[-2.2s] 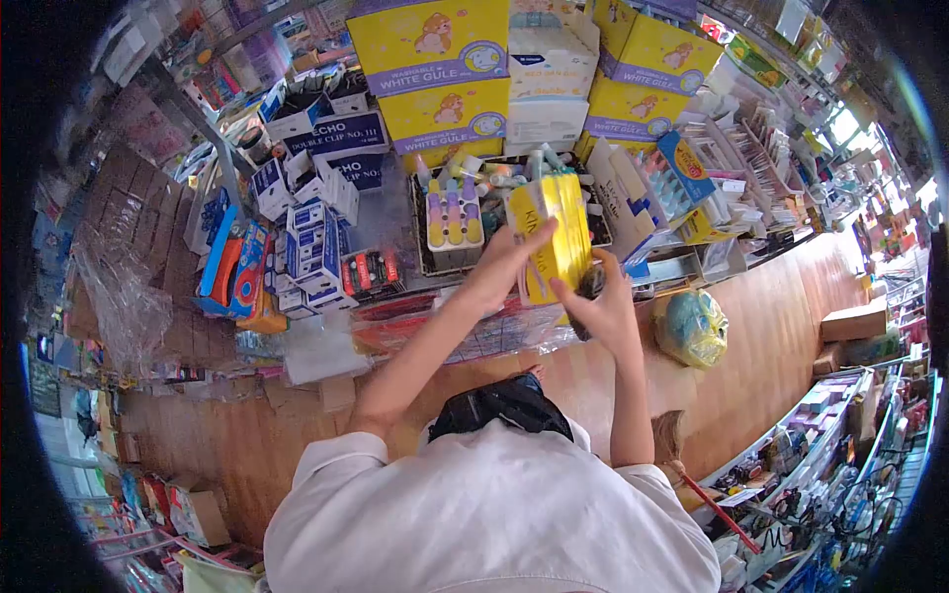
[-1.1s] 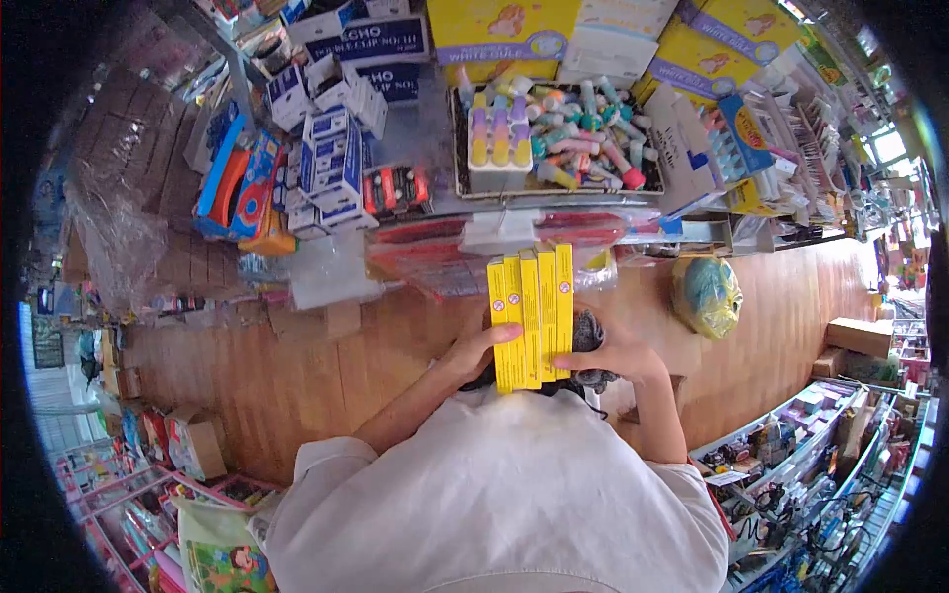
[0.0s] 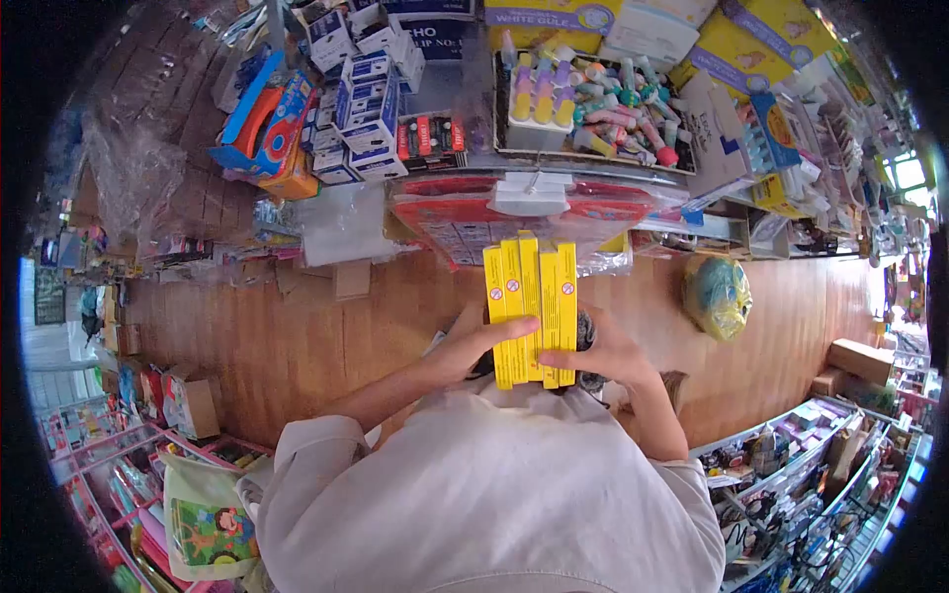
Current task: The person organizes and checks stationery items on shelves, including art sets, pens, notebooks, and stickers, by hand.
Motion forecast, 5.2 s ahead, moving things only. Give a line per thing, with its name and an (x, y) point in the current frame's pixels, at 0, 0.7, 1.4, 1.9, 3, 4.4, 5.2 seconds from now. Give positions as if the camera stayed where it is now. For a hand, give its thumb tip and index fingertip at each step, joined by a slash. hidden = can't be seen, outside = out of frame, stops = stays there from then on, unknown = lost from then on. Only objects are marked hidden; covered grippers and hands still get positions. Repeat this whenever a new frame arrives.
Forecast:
stack of yellow boxes: (531, 311) (508, 230) (414, 80) (445, 31) (442, 49) (435, 56) (438, 65)
gray cleaning cloth: (587, 344) (574, 304) (562, 286) (593, 319) (542, 307) (554, 329) (548, 331)
left hand: (536, 329)/(536, 292) (459, 224)/(492, 201) (410, 72)/(417, 64) (470, 24)/(459, 21) (443, 23)/(454, 28) (429, 32)/(444, 33) (462, 53)/(444, 61)
right hand: (544, 364)/(554, 308) (536, 282)/(515, 234) (549, 246)/(496, 244) (588, 281)/(547, 282) (517, 267)/(490, 267) (532, 296)/(504, 301) (527, 297)/(498, 305)

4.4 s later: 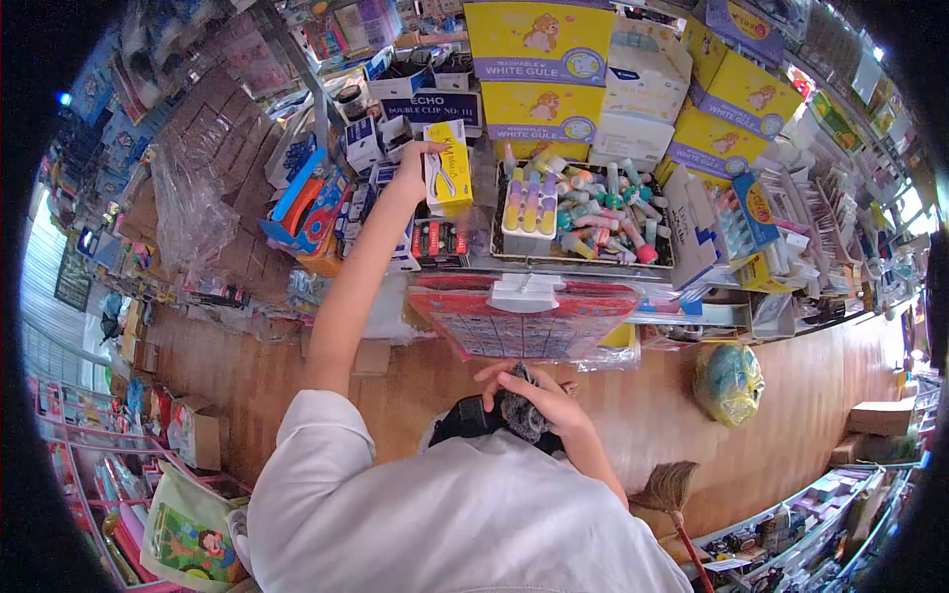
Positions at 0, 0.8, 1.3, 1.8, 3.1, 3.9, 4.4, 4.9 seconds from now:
gray cleaning cloth: (520, 405) (517, 407) (521, 405) (540, 404) (567, 415) (726, 427) (668, 424) (660, 409)
left hand: (442, 146)/(456, 146) (467, 167)/(455, 172) (455, 206)/(451, 186) (441, 209)/(449, 190) (511, 403)/(519, 377) (734, 419)/(736, 401) (632, 429)/(654, 409) (636, 403)/(625, 382)
right hand: (502, 376)/(482, 379) (499, 377)/(477, 383) (507, 373)/(486, 379) (527, 367)/(505, 373) (633, 395)/(610, 398) (727, 456)/(729, 397) (703, 432)/(701, 411) (715, 387)/(697, 381)

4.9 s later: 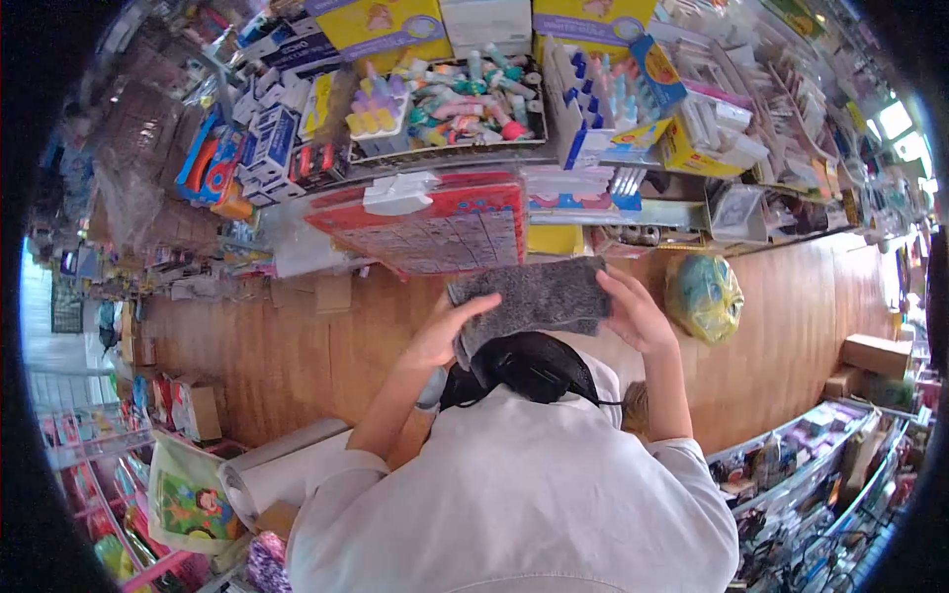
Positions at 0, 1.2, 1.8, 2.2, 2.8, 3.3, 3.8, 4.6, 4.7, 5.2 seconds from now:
gray cleaning cloth: (531, 301) (576, 318) (617, 298) (639, 296) (648, 341) (632, 304) (640, 292) (705, 352) (700, 357) (724, 354)
left hand: (493, 292)/(490, 271) (527, 302)/(526, 293) (543, 270)/(534, 261) (563, 260)/(555, 244) (565, 285)/(552, 265) (571, 265)/(556, 242) (622, 310)/(625, 282) (686, 353)/(705, 316) (706, 348)/(724, 316) (749, 109)/(738, 88)
right hand: (604, 273)/(586, 269) (619, 313)/(603, 302) (684, 308)/(670, 286) (697, 329)/(710, 330) (709, 355)/(718, 338) (691, 300)/(694, 289) (631, 326)/(646, 290) (729, 384)/(713, 286) (705, 383)/(682, 308) (733, 369)/(730, 347)

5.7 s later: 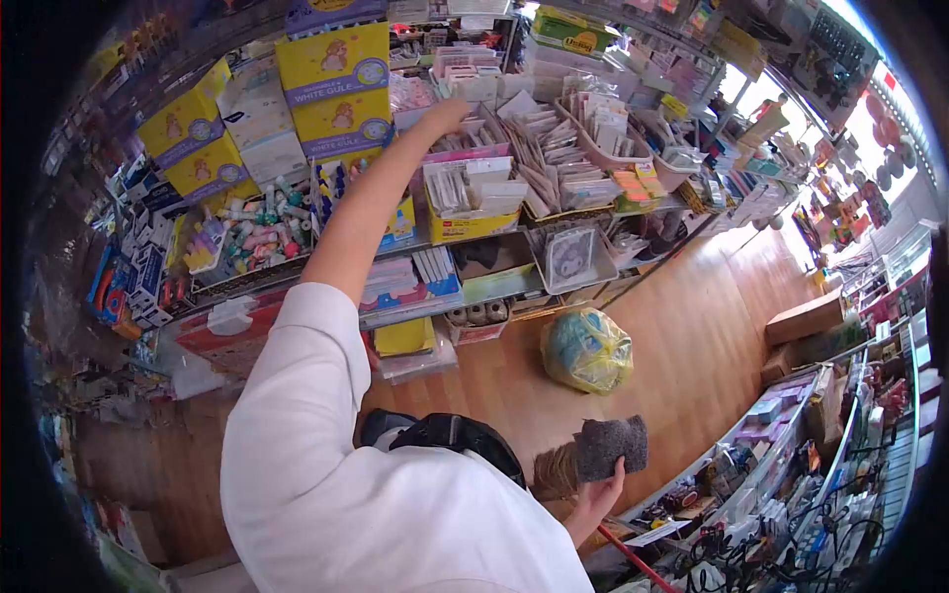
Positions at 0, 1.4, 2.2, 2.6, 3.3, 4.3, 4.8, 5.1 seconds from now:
gray cleaning cloth: (611, 446) (476, 353) (459, 372) (491, 376) (406, 389) (518, 429) (593, 361) (602, 343)
white notepad packet: hidden (443, 389) (433, 363) (447, 385) (408, 352) (399, 250) (462, 94) (466, 96)
left hand: (457, 132)/(457, 118) (423, 368)/(451, 350) (395, 364)/(443, 352) (425, 393)/(438, 382) (357, 359)/(399, 353) (397, 266)/(390, 242) (448, 88)/(451, 70) (454, 92)/(459, 79)
right hand: (621, 459)/(618, 441) (468, 395)/(462, 348) (434, 403)/(452, 359) (476, 382)/(481, 372) (416, 428)/(387, 385) (525, 430)/(519, 410) (603, 359)/(600, 345) (613, 337)/(608, 327)

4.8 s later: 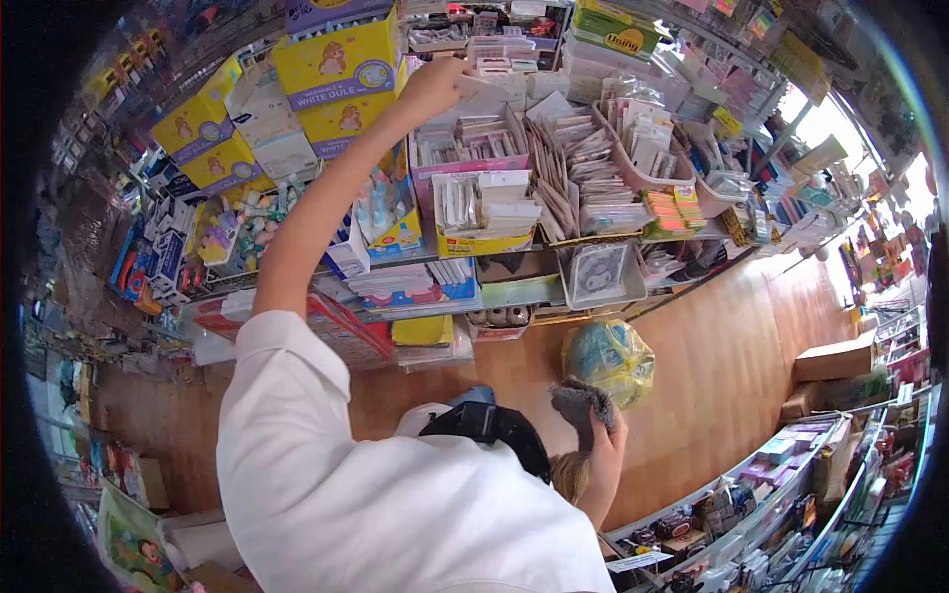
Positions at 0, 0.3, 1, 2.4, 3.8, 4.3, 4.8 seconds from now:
gray cleaning cloth: (581, 411) (595, 393) (588, 383) (468, 306) (372, 338) (446, 299) (516, 361)
white notepad packet: hidden hidden hidden (442, 270) (351, 316) (439, 352) (453, 87)
left hand: (461, 91)/(466, 70) (470, 94)/(477, 79) (494, 108)/(494, 90) (409, 263)/(451, 248) (309, 339)/(344, 313) (399, 311)/(441, 293) (462, 78)/(452, 66)
right hand: (591, 412)/(594, 394) (608, 389)/(606, 376) (599, 380)/(596, 368) (471, 346)/(435, 302) (379, 377)/(333, 337) (457, 344)/(423, 283) (533, 386)/(519, 350)

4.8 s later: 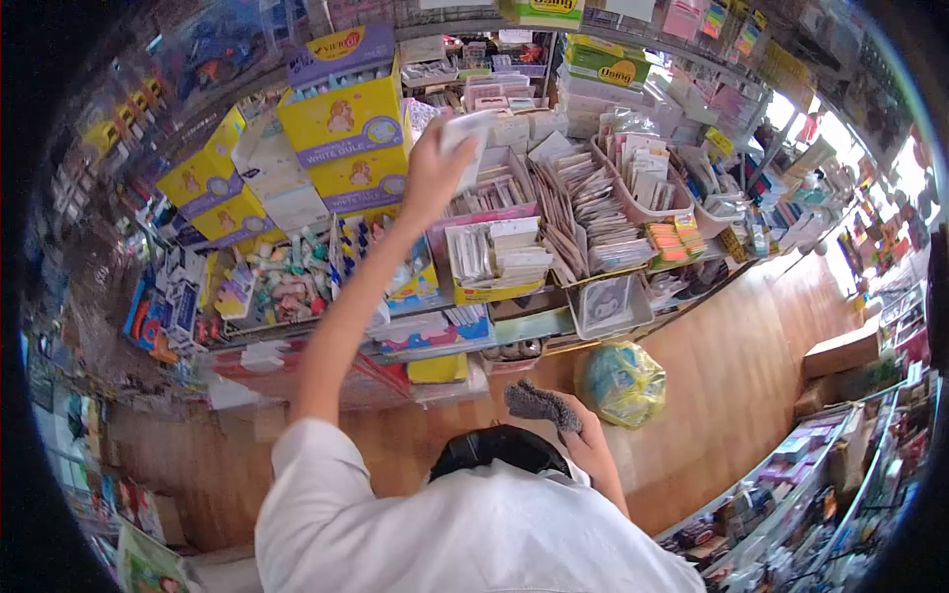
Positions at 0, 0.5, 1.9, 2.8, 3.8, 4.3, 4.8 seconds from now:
gray cleaning cloth: (541, 405) (569, 406) (553, 379) (554, 378) (516, 325) (503, 375) (518, 374)
white notepad packet: (464, 147) (490, 146) hidden hidden hidden hidden hidden
pink and white stationery packets: hidden hidden hidden (485, 170) (496, 299) (474, 317) (482, 325)
left hand: (473, 138)/(461, 125) (492, 151)/(489, 134) (487, 188)/(480, 177) (484, 165)/(472, 159) (476, 306)/(479, 289) (440, 323)/(439, 301) (447, 324)/(445, 306)
right hand: (558, 426)/(543, 394) (585, 427)/(574, 396) (573, 397)/(560, 369) (572, 392)/(560, 367) (526, 359)/(496, 316) (509, 404)/(479, 375) (524, 410)/(492, 379)

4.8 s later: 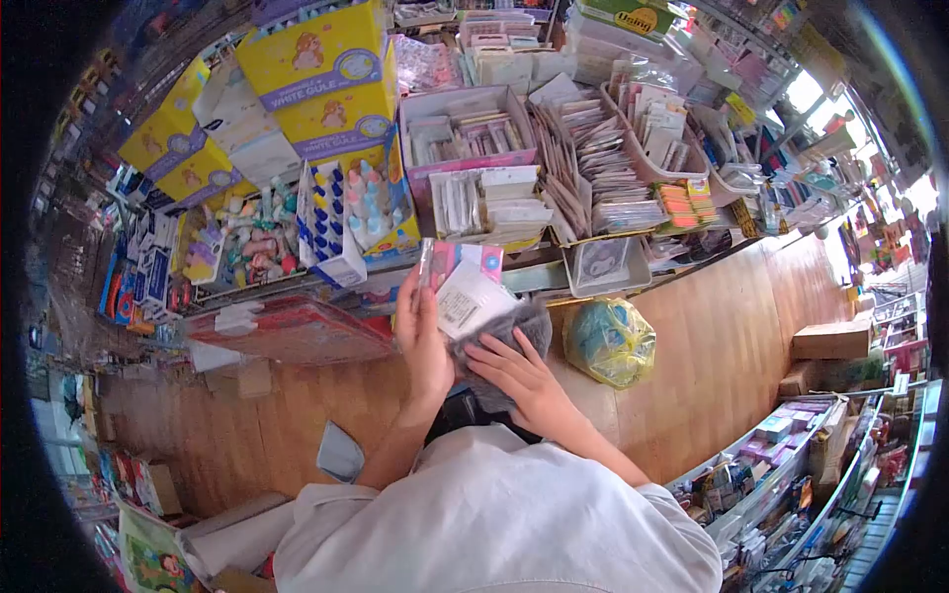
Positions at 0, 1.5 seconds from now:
gray cleaning cloth: (507, 350) (591, 303)
pink and white stationery packets: (467, 291) (542, 303)
left hand: (427, 290)/(425, 267) (504, 304)/(505, 275)
right hand: (512, 390)/(478, 356) (591, 331)/(608, 273)

